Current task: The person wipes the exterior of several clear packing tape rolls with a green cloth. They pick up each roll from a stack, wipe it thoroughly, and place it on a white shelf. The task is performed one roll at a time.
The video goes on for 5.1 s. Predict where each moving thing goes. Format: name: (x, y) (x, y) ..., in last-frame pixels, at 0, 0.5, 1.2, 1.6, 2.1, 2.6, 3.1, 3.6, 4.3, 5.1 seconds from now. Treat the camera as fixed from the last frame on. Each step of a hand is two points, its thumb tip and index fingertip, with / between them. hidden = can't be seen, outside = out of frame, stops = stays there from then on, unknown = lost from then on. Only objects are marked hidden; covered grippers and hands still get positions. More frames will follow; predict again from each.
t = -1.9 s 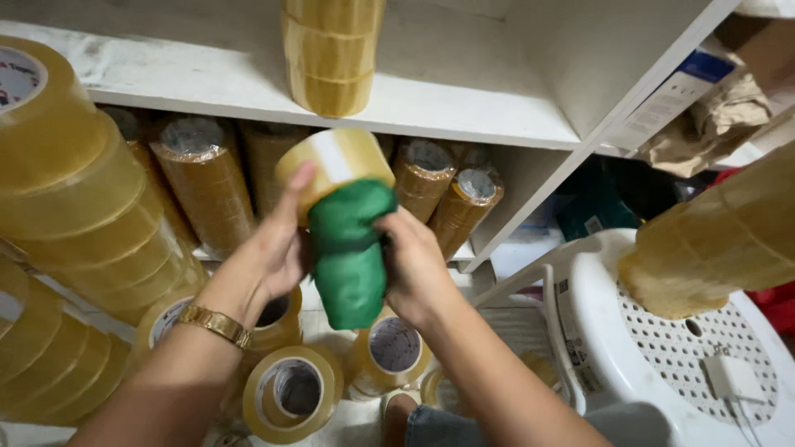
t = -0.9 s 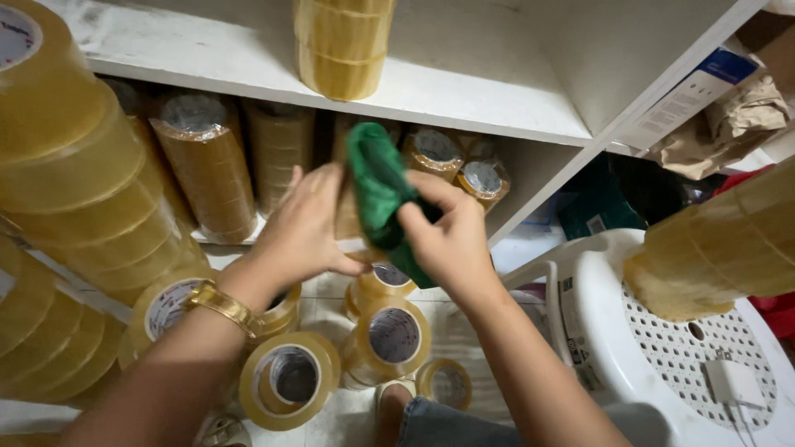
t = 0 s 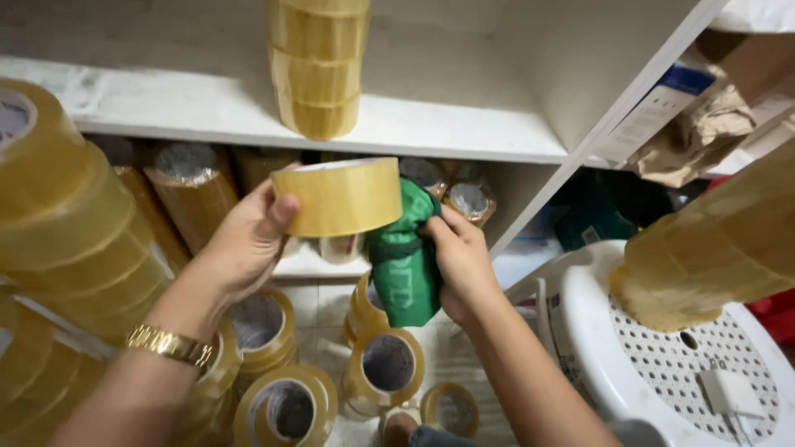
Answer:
green cloth: (405, 255) (401, 227) (463, 199) (462, 236) (436, 287) (413, 270) (315, 249) (311, 243) (386, 243) (371, 227)
clear packing tape roll: (337, 196) (320, 165) outside outside hidden hidden hidden hidden hidden hidden
clear packing tape roll: (370, 294) hidden hidden hidden (385, 301) (338, 253) hidden hidden (326, 238) (328, 235)
left hand: (302, 202)/(305, 175) (355, 222)/(299, 168) outside outside (370, 332)/(374, 321) (360, 284)/(321, 263) (347, 293)/(320, 244) (318, 288)/(311, 245) (330, 291)/(310, 239) (331, 276)/(302, 234)
right hand: (424, 236)/(414, 212) (428, 220)/(415, 196) (478, 220)/(477, 200) (486, 235)/(486, 215) (442, 286)/(440, 274) (428, 269)/(413, 248) (321, 329)/(312, 246) (315, 320)/(319, 248) (371, 267)/(382, 236) (361, 279)/(375, 227)

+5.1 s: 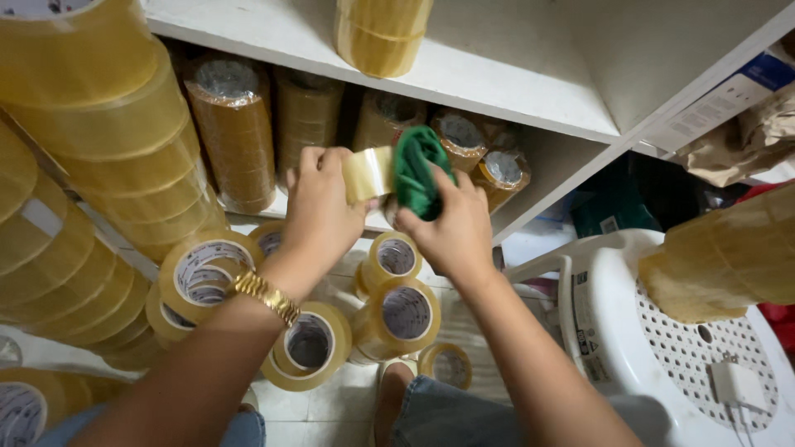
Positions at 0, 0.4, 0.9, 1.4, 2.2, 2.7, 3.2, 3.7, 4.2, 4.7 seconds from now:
green cloth: (419, 170) (417, 170) (430, 187) (363, 183) (436, 250) (427, 228) (401, 243) (385, 271) (386, 215) (376, 175)
clear packing tape roll: (369, 174) (363, 183) (364, 184) (368, 188) (377, 195) (364, 195) (365, 150) (355, 156) (349, 162) (382, 156)
left hand: (370, 214)/(347, 168) (359, 222)/(343, 171) (353, 216)/(342, 153) (326, 236)/(324, 186) (383, 236)/(353, 194) (363, 229)/(350, 199) (311, 122)/(335, 143) (347, 146)/(324, 170) (336, 125)/(322, 166) (343, 135)/(366, 171)
right hand: (402, 221)/(422, 171) (400, 224)/(416, 179) (413, 206)/(429, 179) (347, 244)/(356, 185) (428, 231)/(420, 210) (407, 217)/(411, 196) (409, 205)/(396, 213) (370, 237)/(376, 203) (360, 238)/(386, 195) (356, 249)/(394, 172)

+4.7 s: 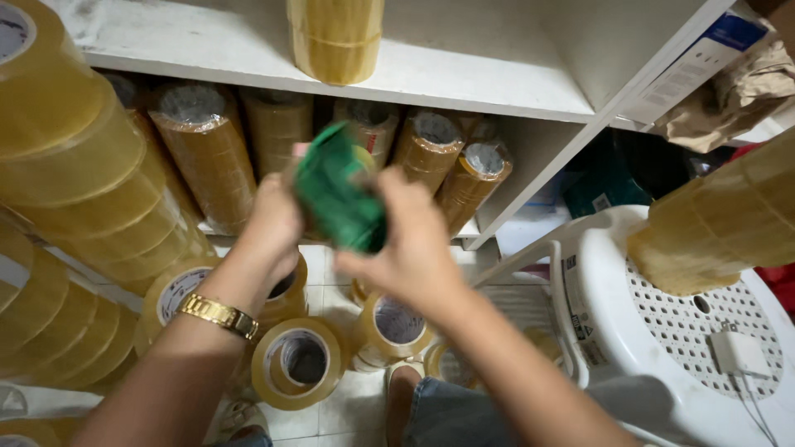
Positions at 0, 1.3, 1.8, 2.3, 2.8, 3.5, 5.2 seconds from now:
green cloth: (339, 189) (346, 219) (372, 247) (379, 197) (381, 242) (358, 210) hidden
clear packing tape roll: (348, 168) (307, 178) (338, 173) (356, 161) (350, 169) (336, 173) outside
left hand: (304, 151)/(334, 183) (277, 136)/(298, 169) (335, 169)/(330, 181) (323, 150)/(330, 163) (320, 157)/(320, 174) (324, 157)/(326, 179) outside
right hand: (328, 265)/(357, 183) (362, 276)/(351, 216) (327, 233)/(349, 192) (383, 234)/(368, 182) (358, 200)/(373, 198) (340, 235)/(365, 184) unknown

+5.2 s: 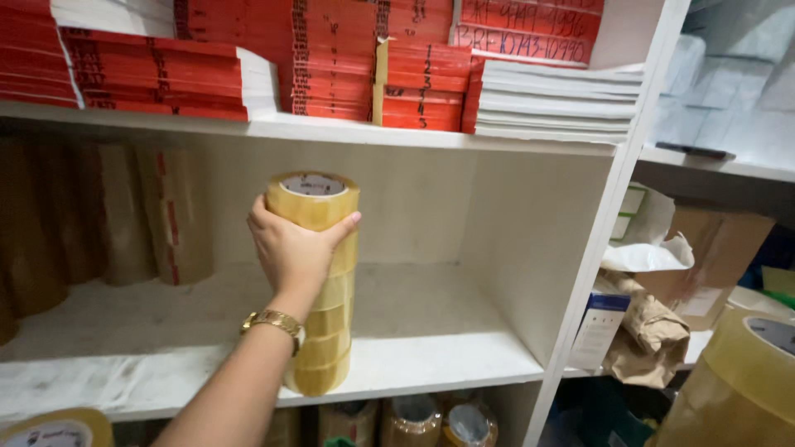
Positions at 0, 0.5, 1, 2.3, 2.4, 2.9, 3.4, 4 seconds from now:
clear packing tape roll: (313, 201) (315, 211) (316, 227) hidden hidden hidden hidden hidden
left hand: (357, 228)/(260, 201) (364, 238)/(268, 211) (366, 261)/(263, 232) outside outside outside outside outside

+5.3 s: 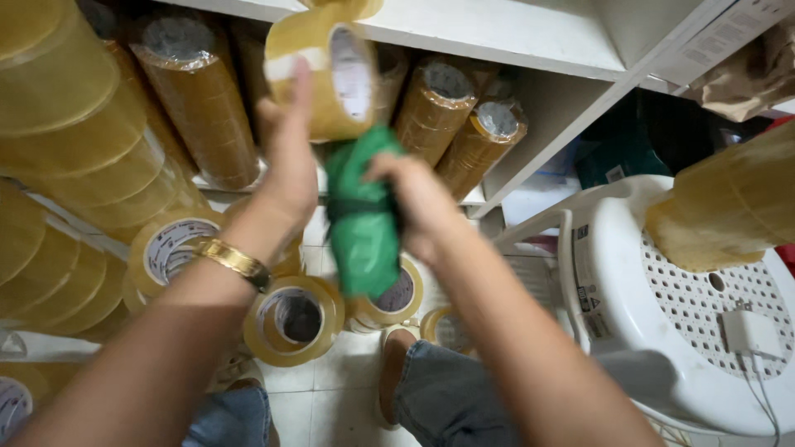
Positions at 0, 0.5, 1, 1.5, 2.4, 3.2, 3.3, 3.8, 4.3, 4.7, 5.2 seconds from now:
green cloth: (364, 211) (390, 206) (354, 172) (352, 168) (378, 144) (385, 169) (396, 162) (380, 171) (416, 137) (427, 135) (373, 140)
clear packing tape roll: (320, 77) (348, 117) (317, 127) (336, 141) (358, 88) (362, 75) (370, 76) (347, 66) (369, 146) (344, 107) (326, 100)
left hand: (315, 86)/(290, 100) (337, 118)/(326, 124) (303, 92)/(312, 106) (304, 96)/(315, 125) (311, 63)/(353, 95) (325, 72)/(362, 79) (326, 73)/(357, 103) (337, 70)/(351, 80) (384, 212)/(358, 82) (363, 195)/(322, 48) (338, 184)/(311, 45)
right hand: (363, 187)/(363, 172) (385, 187)/(377, 138) (362, 215)/(358, 177) (373, 212)/(372, 165) (370, 161)/(391, 108) (384, 127)/(408, 107) (383, 133)/(419, 105) (390, 125)/(386, 121) (400, 132)/(435, 113) (412, 152)/(442, 120) (383, 196)/(385, 132)

